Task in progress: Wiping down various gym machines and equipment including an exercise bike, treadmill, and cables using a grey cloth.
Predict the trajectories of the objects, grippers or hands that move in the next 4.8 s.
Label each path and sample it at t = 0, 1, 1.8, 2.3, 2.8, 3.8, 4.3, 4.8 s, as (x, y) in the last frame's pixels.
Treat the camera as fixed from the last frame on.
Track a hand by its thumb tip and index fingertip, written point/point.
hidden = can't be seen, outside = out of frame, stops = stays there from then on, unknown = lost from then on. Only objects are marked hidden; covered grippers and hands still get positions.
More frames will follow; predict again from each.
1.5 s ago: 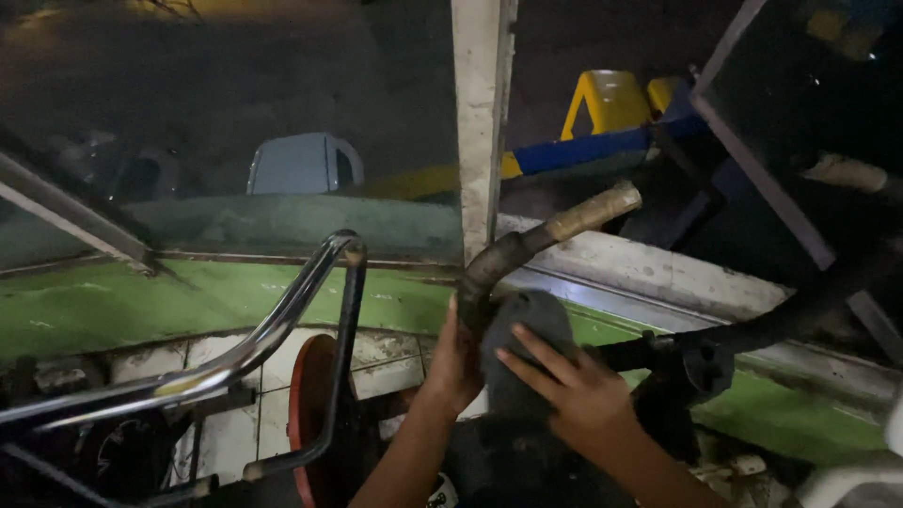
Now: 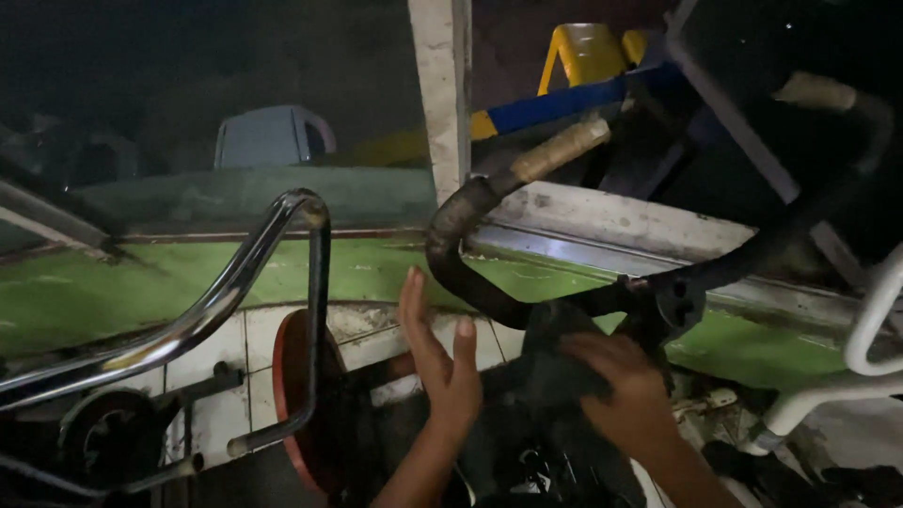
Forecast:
grey cloth: (562, 356) (691, 316) (682, 332) (667, 282) (656, 393) (677, 393) (640, 439) (710, 442)
left hand: (464, 312)/(416, 274) (637, 300)/(644, 268) (649, 308)/(665, 272) (616, 301)/(632, 274) (645, 310)/(663, 281) (641, 416)/(633, 360) (629, 457)/(619, 419) (610, 429)/(606, 379)
right hand: (588, 399)/(563, 344) (680, 373)/(684, 315) (684, 399)/(703, 342) (669, 314)/(680, 275) (669, 416)/(703, 396) (671, 465)/(713, 401) (652, 491)/(673, 451) (684, 465)/(750, 454)

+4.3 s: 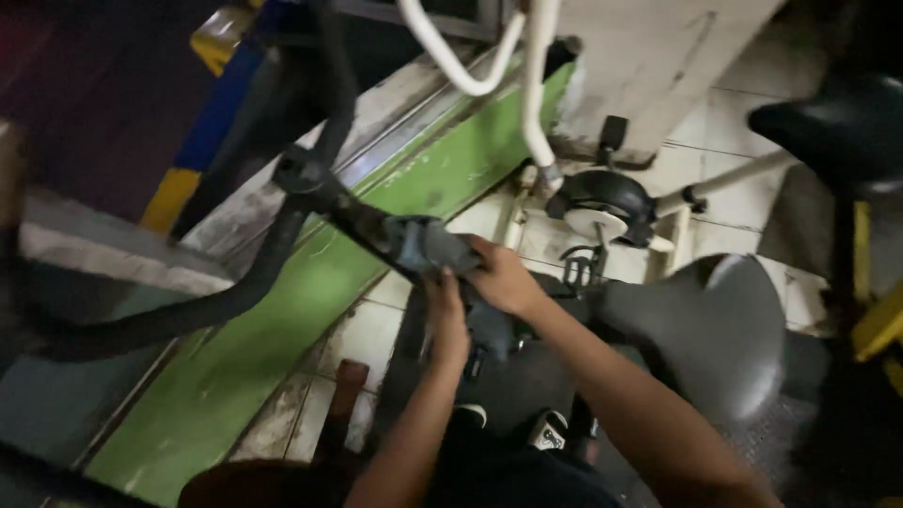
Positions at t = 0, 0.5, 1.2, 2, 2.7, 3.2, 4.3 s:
grey cloth: (440, 257) (458, 212) (451, 280) (491, 261) (528, 309) (508, 313) (482, 312)
left hand: (448, 274)/(433, 260) (374, 277)/(352, 251) (467, 309)/(448, 283) (480, 301)/(459, 274) (503, 317)/(498, 278) (490, 317)/(493, 291) (479, 337)/(467, 319)
right hand: (466, 277)/(456, 241) (466, 241)/(478, 193) (454, 296)/(465, 278) (500, 310)/(500, 259) (555, 335)/(557, 307) (524, 321)/(514, 288) (491, 335)/(491, 329)

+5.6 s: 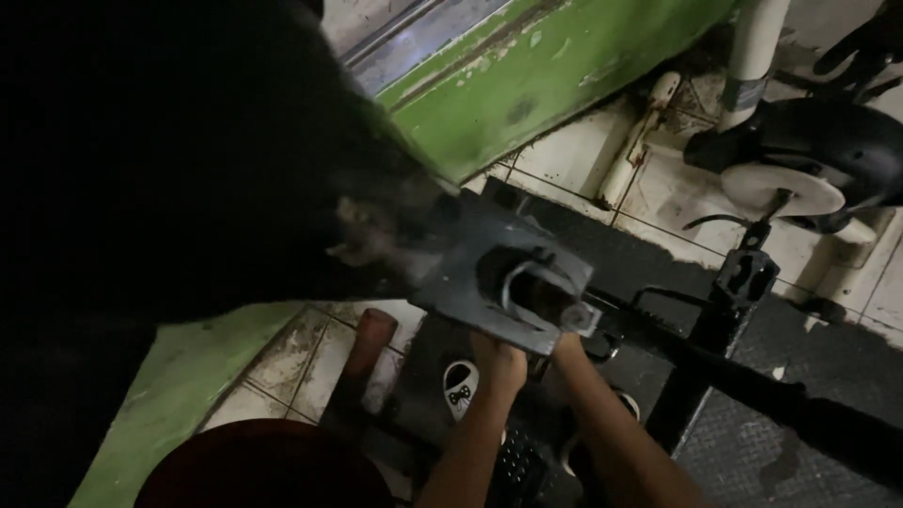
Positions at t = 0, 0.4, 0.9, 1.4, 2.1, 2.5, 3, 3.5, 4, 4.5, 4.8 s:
grey cloth: hidden hidden (494, 332) (517, 286) (516, 289) (646, 362) (696, 377) (711, 421) outside outside outside
left hand: (517, 323)/(509, 311) (482, 327)/(486, 336) (446, 349)/(426, 294) (484, 277)/(472, 257) (538, 307)/(523, 285) (619, 394)/(615, 372) (658, 373)/(654, 377) (692, 434)/(696, 399) outside outside outside
right hand: (526, 298)/(518, 276) (492, 222)/(492, 232) (512, 346)/(554, 291) (521, 294)/(555, 261) (520, 312)/(528, 279) (631, 415)/(650, 373) (698, 414)/(734, 374) (710, 472)/(728, 446) outside outside outside

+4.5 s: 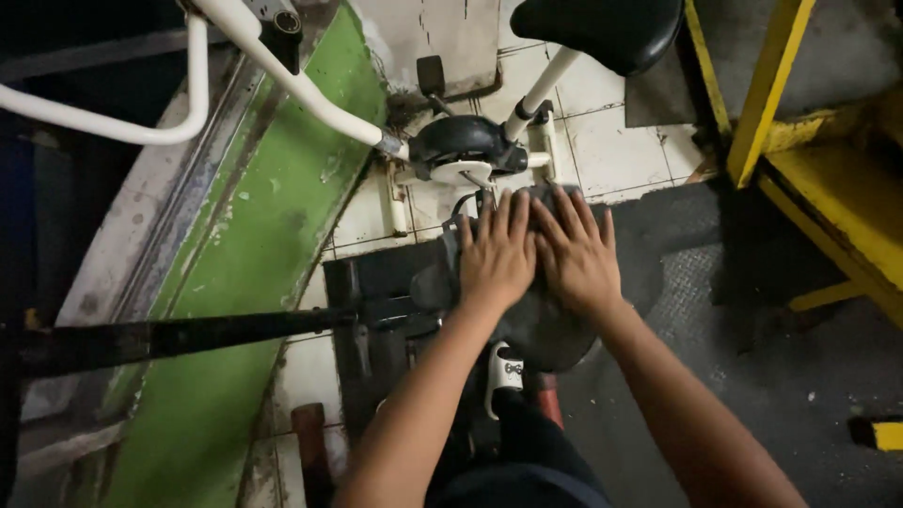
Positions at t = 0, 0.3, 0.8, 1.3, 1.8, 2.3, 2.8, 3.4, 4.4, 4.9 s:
grey cloth: (543, 289) (538, 291) (532, 298) (544, 291) (553, 281) (541, 249) (547, 271) (464, 294) (534, 307) (580, 256)
left hand: (532, 235)/(522, 192) (532, 270)/(526, 237) (528, 327)/(546, 285) (544, 300)/(554, 251) (552, 282)/(549, 231) (565, 262)/(520, 235) (570, 302)/(528, 269) (439, 290)/(413, 281) (519, 327)/(486, 338) (602, 269)/(556, 256)
right hand: (538, 238)/(538, 195) (540, 269)/(549, 222) (541, 326)/(573, 286) (559, 283)/(584, 239) (557, 265)/(570, 216) (534, 243)/(501, 209) (578, 299)/(556, 244) (452, 285)/(439, 256) (529, 320)/(491, 320) (603, 258)/(563, 228)

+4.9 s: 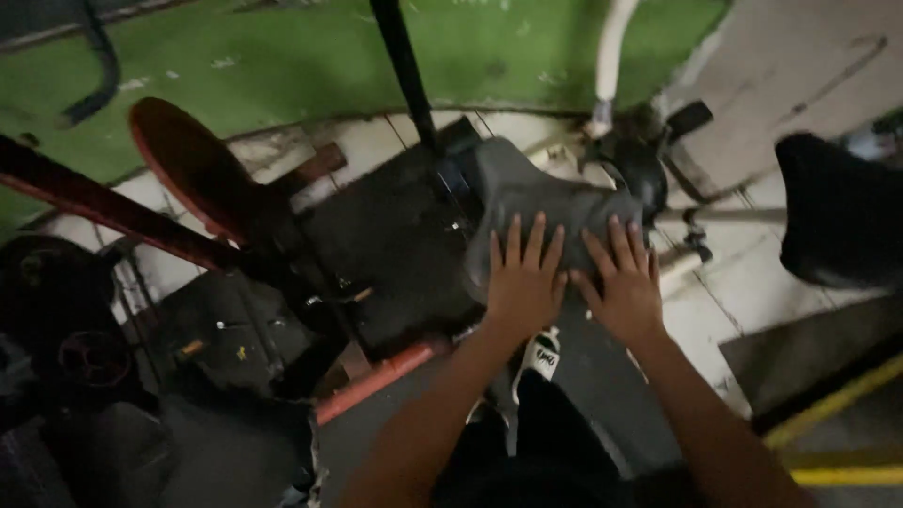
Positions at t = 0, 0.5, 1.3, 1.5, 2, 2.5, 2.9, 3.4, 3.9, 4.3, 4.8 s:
grey cloth: (567, 254) (582, 241) (850, 231) (835, 221) (773, 183) (835, 200) (854, 231) (803, 252) (787, 258) (828, 243) (806, 249)
left hand: (564, 274)/(559, 229) (578, 287)/(577, 257) (844, 261)/(826, 219) (830, 233)/(811, 192) (771, 187)/(727, 173) (855, 210)/(809, 195) (866, 235)/(825, 237) (813, 249)/(795, 279) (795, 272)/(762, 291) (838, 254)/(814, 289) (818, 249)/(797, 281)
right hand: (573, 278)/(586, 234) (610, 286)/(610, 263) (852, 242)/(856, 203) (832, 224)/(830, 183) (768, 176)/(742, 152) (857, 197)/(835, 177) (879, 228)/(848, 214) (818, 242)/(785, 252) (786, 261)/(750, 264) (867, 242)/(834, 251) (823, 242)/(792, 253)

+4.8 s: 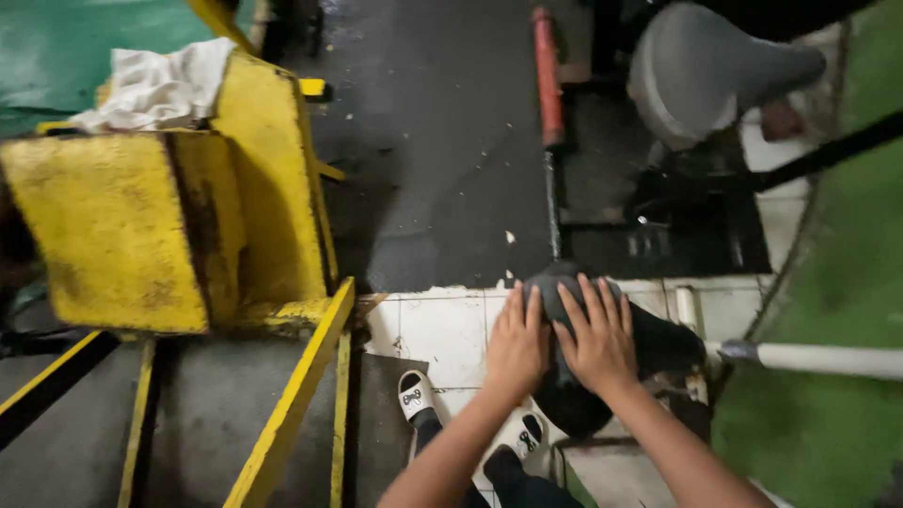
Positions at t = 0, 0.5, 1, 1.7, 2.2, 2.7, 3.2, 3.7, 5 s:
grey cloth: (556, 308) (562, 299) (449, 376) (350, 338) (260, 349) (243, 298) (245, 211) (250, 187) (179, 241)
left hand: (546, 329)/(531, 288) (554, 301)/(549, 261) (452, 385)/(429, 345) (304, 362)/(294, 336) (188, 357)/(210, 340) (251, 338)/(198, 292) (254, 231)/(268, 222) (249, 210)/(269, 196) (179, 232)/(180, 228)
right hand: (556, 323)/(563, 284) (569, 295)/(582, 269) (471, 382)/(460, 348) (402, 315)/(398, 322) (311, 316)/(304, 309) (257, 291)/(256, 281) (268, 240)/(252, 218) (272, 215)/(273, 198) (193, 223)/(193, 195)

